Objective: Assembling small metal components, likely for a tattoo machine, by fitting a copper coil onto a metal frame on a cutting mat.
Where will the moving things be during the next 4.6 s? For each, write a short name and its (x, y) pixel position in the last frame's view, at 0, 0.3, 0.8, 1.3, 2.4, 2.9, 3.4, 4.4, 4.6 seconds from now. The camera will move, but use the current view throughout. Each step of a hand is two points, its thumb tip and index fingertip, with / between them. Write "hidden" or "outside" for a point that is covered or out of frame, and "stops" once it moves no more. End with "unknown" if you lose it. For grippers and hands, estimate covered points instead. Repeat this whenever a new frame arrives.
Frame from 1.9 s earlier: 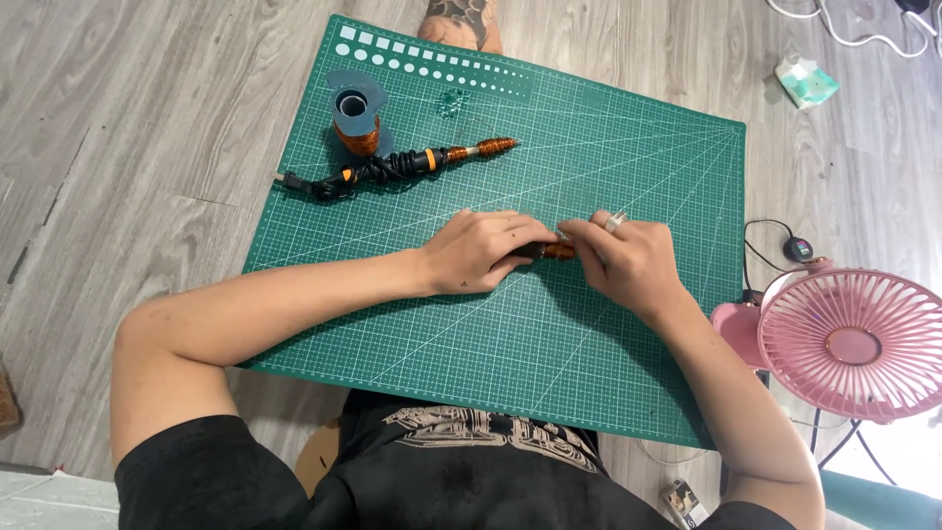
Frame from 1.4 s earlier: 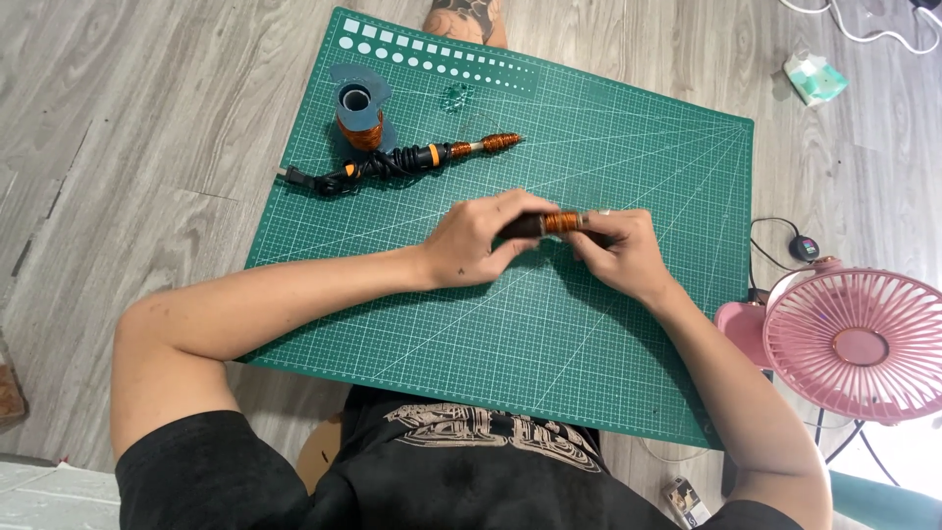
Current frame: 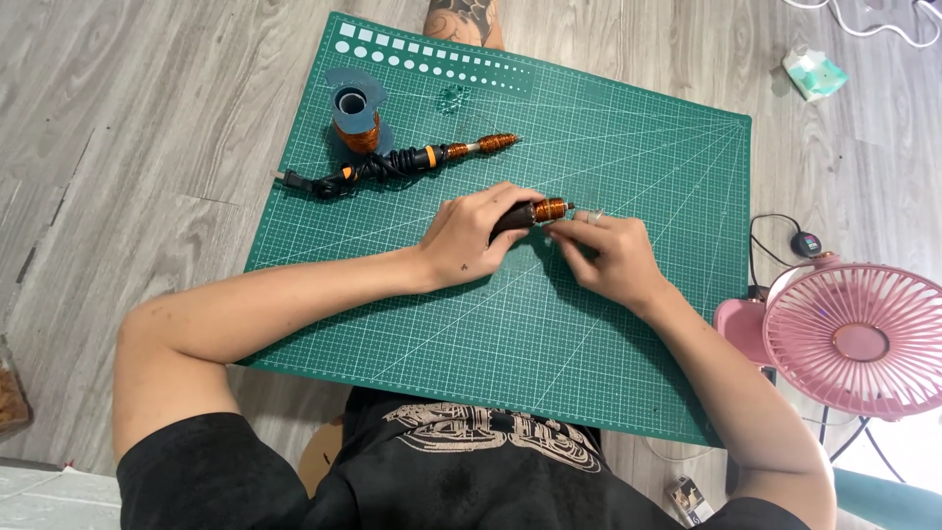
dark-handled tool wound with copper coil: (536, 213) (541, 234) (550, 237) (541, 234) (538, 232) (552, 242) (537, 216) (538, 218) (548, 243)
left hand: (525, 229)/(541, 198) (531, 239)/(549, 220) (535, 243)/(555, 223) (530, 237)/(549, 221) (531, 236)/(549, 218) (536, 243)/(557, 229) (522, 227)/(541, 201) (524, 225)/(543, 204) (531, 245)/(549, 231)
right hand: (559, 232)/(553, 236) (580, 221)/(569, 228) (565, 222)/(566, 224) (572, 229)/(566, 232) (569, 229)/(564, 231) (573, 215)/(567, 217) (558, 238)/(552, 240) (562, 234)/(554, 239) (576, 221)/(574, 221)

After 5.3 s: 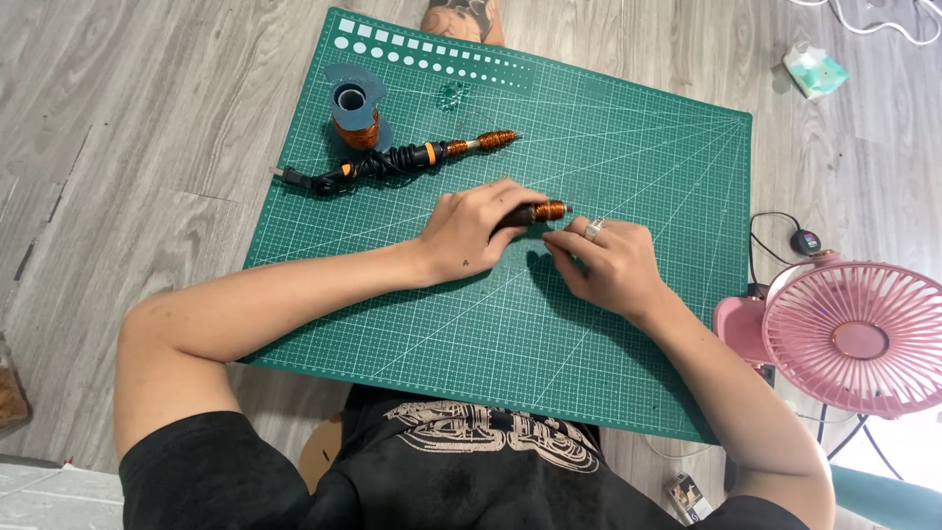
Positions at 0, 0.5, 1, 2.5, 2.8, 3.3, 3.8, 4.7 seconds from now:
dark-handled tool wound with copper coil: (536, 213) (552, 245) (542, 222) (521, 203) (518, 200) (511, 193) (513, 198) (520, 211)
small piece of copper wire: hidden hidden hidden hidden hidden (558, 220) (551, 222) (540, 242)
left hand: (523, 224)/(542, 197) (535, 246)/(558, 230) (528, 233)/(550, 207) (532, 223)/(535, 199) (535, 218)/(530, 193) (537, 211)/(527, 190) (541, 219)/(531, 193) (530, 232)/(536, 204)
right hand: (554, 237)/(555, 240) (569, 214)/(571, 214) (549, 245)/(563, 249) (532, 260)/(538, 245) (551, 243)/(548, 217) (564, 227)/(571, 207) (556, 229)/(555, 210) (540, 249)/(550, 199)

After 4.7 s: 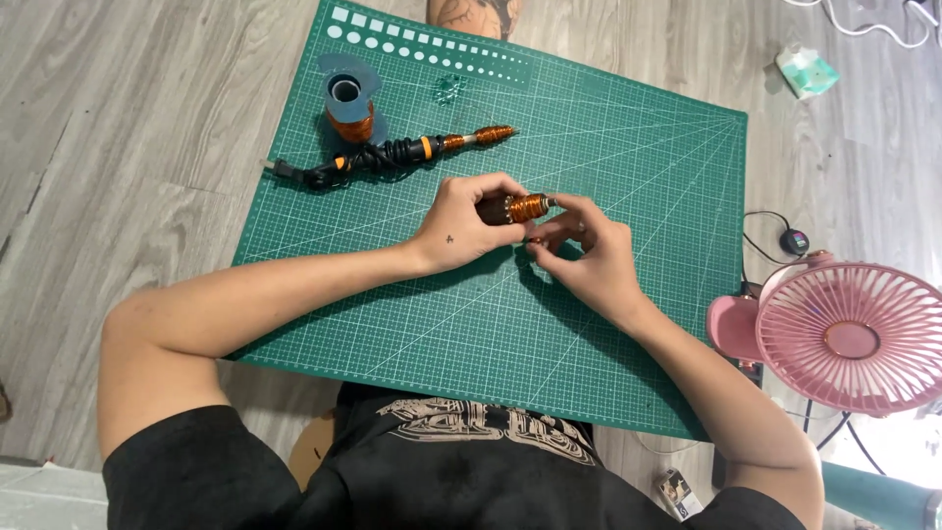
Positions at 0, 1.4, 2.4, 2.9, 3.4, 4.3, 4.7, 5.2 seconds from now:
small piece of copper wire: (534, 240) (556, 240) (556, 239) (552, 234) (541, 240) (551, 227) stops
right hand: (534, 248)/(544, 197) (551, 245)/(563, 207) (555, 246)/(567, 197) (551, 235)/(582, 195) (548, 239)/(564, 201) (554, 235)/(577, 193) (546, 239)/(551, 216) (556, 235)/(561, 211)

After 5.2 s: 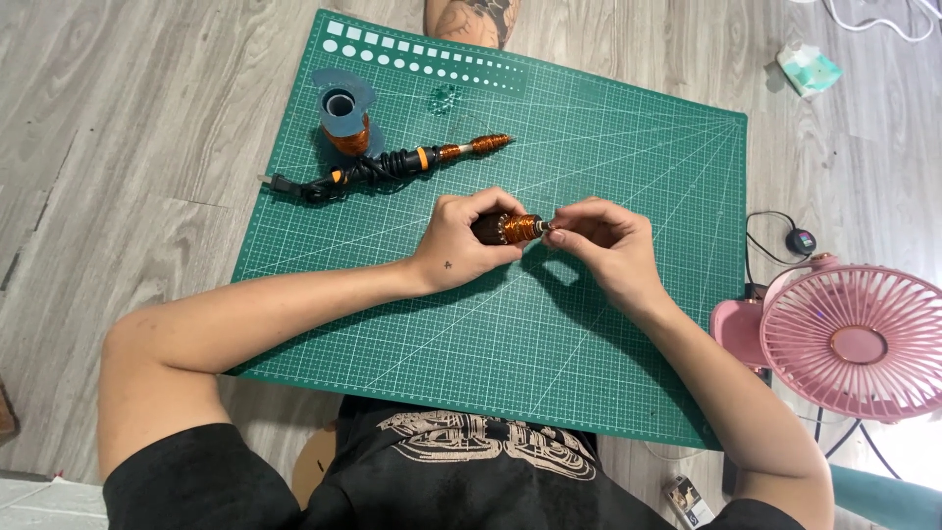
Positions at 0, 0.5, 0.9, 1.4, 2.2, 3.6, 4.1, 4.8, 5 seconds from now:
dark-handled tool wound with copper coil: (509, 230) (508, 223) (503, 217) (505, 222) (507, 222) (501, 238) (504, 250) stops
small piece of copper wire: (549, 227) (556, 222) (550, 244) (546, 246) (553, 271) (546, 234) stops
left hand: (523, 246)/(523, 220) (522, 240)/(520, 214) (521, 235)/(515, 210) (517, 239)/(518, 212) (516, 238)/(517, 211) (525, 236)/(510, 231) (535, 245)/(512, 243) stops
right hand: (553, 237)/(558, 213) (564, 226)/(563, 219) (557, 243)/(555, 240) (556, 247)/(553, 241) (554, 259)/(545, 272) (555, 236)/(556, 222) (548, 253)/(544, 236) (546, 246)/(547, 231) (544, 252)/(546, 225)

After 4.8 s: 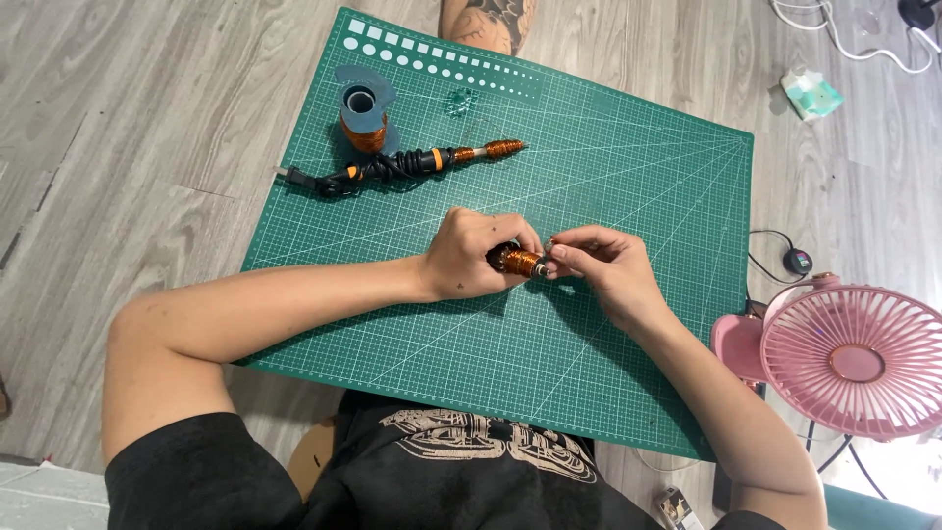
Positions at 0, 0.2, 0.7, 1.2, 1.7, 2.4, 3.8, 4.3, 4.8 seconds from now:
right hand: (553, 253)/(555, 238) (551, 259)/(554, 232) (546, 270)/(558, 250) (552, 270)/(549, 237) (557, 264)/(563, 245) (544, 288)/(549, 249) (553, 262)/(559, 244) (548, 258)/(549, 260) (553, 266)/(551, 272)

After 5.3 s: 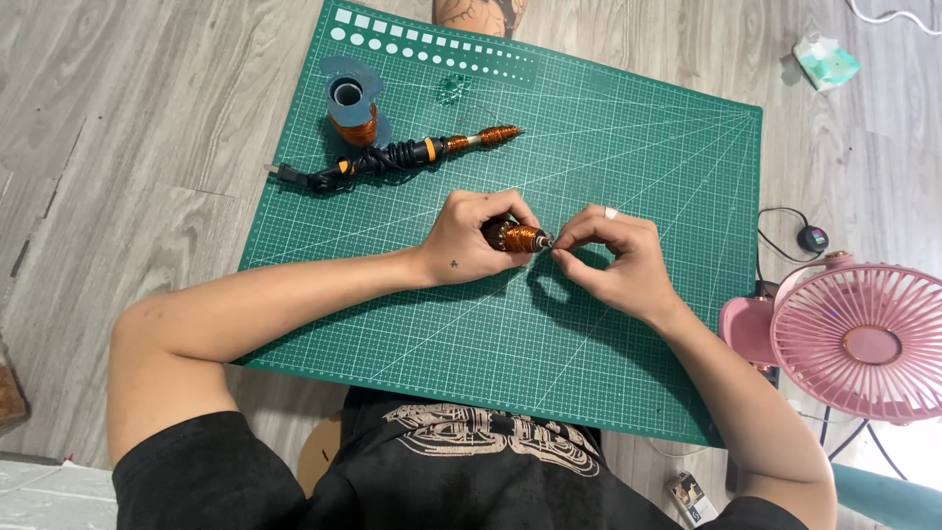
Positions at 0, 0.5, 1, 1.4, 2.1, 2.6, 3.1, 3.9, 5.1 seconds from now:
dark-handled tool wound with copper coil: (515, 237) (517, 247) (515, 242) (511, 246) (516, 270) (503, 233) (514, 233) (521, 236) (518, 229)
left hand: (533, 241)/(529, 231) (536, 257)/(532, 244) (540, 248)/(533, 240) (537, 250)/(530, 243) (539, 266)/(528, 264) (539, 245)/(528, 234) (544, 250)/(535, 236) (539, 250)/(539, 233) (549, 252)/(539, 231)

